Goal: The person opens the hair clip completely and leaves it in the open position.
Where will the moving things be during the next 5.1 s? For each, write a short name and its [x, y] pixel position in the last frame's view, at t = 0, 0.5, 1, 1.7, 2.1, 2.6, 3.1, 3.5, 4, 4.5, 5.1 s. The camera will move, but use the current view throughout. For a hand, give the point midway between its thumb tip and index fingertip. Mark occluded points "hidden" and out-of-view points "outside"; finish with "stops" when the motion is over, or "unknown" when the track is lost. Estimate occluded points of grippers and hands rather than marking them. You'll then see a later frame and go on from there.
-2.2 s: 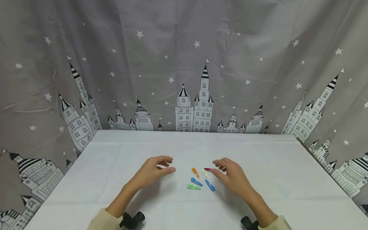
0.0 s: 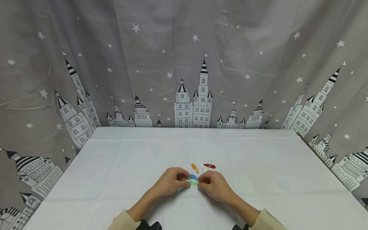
right hand: [191, 183] [190, 184] [190, 184] [191, 185] [191, 185] [191, 185] [191, 182] [189, 181] [187, 179] [184, 180] [181, 187]

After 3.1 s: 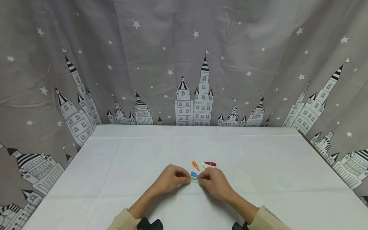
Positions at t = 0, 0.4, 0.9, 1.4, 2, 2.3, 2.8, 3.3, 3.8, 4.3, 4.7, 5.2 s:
green snap hair clip: [194, 180] [193, 178] [192, 174] [189, 175] [188, 182] [188, 184] [187, 186] [187, 187] [187, 189] [188, 191] [189, 192] [187, 188]
left hand: [183, 179] [182, 176] [182, 173] [179, 175] [179, 182] [179, 184] [178, 187] [177, 188] [177, 189] [178, 192] [180, 192] [178, 188]
right hand: [191, 180] [190, 178] [188, 177] [184, 177] [182, 184] [183, 186] [184, 188] [182, 190] [182, 191] [183, 194] [185, 194] [182, 192]

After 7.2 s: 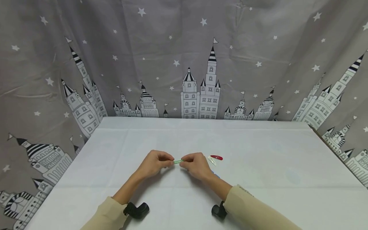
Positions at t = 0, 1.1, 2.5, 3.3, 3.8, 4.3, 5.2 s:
green snap hair clip: [178, 162] [177, 165] [177, 167] [180, 169] hidden hidden hidden
left hand: [167, 161] [166, 165] [166, 164] [176, 162] [186, 163] [192, 166] [192, 168]
right hand: [174, 162] [174, 166] [173, 163] [189, 161] [198, 165] [199, 168] [200, 170]

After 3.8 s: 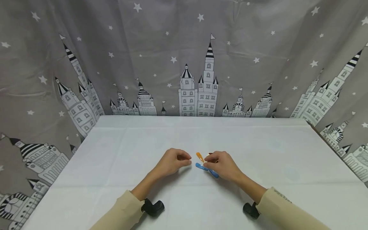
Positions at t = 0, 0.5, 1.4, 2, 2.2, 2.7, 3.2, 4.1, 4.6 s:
left hand: [184, 161] [190, 163] [190, 165] [191, 167] [191, 167] [190, 168] [190, 167] [190, 164] [189, 171]
right hand: [196, 162] [197, 166] [199, 168] [199, 168] [199, 168] [199, 168] [199, 168] [197, 165] [195, 173]

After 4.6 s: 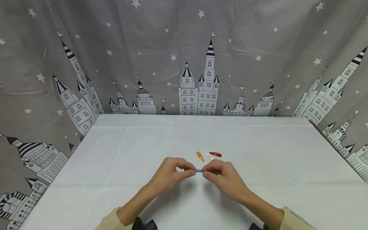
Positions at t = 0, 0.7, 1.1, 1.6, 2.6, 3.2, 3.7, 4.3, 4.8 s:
blue snap hair clip: [199, 171] [198, 176] [197, 179] [197, 182] [196, 185] [194, 184] [191, 182] [179, 173] [174, 171]
left hand: [189, 171] [189, 176] [188, 180] [188, 182] [186, 186] [184, 185] [180, 183] [168, 173] [163, 170]
right hand: [194, 173] [194, 179] [192, 182] [193, 183] [191, 187] [189, 188] [187, 185] [176, 175] [171, 172]

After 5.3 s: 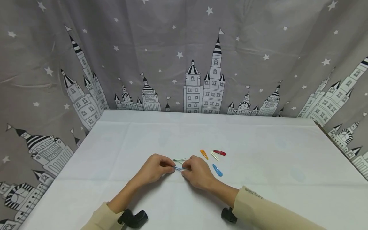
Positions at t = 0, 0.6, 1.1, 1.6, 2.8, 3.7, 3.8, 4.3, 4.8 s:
left hand: [168, 168] [168, 169] [167, 170] [167, 170] [169, 168] [167, 168] [167, 167] [176, 156] [187, 149]
right hand: [176, 170] [176, 170] [177, 170] [177, 171] [177, 169] [177, 168] [177, 168] [184, 163] [196, 154]

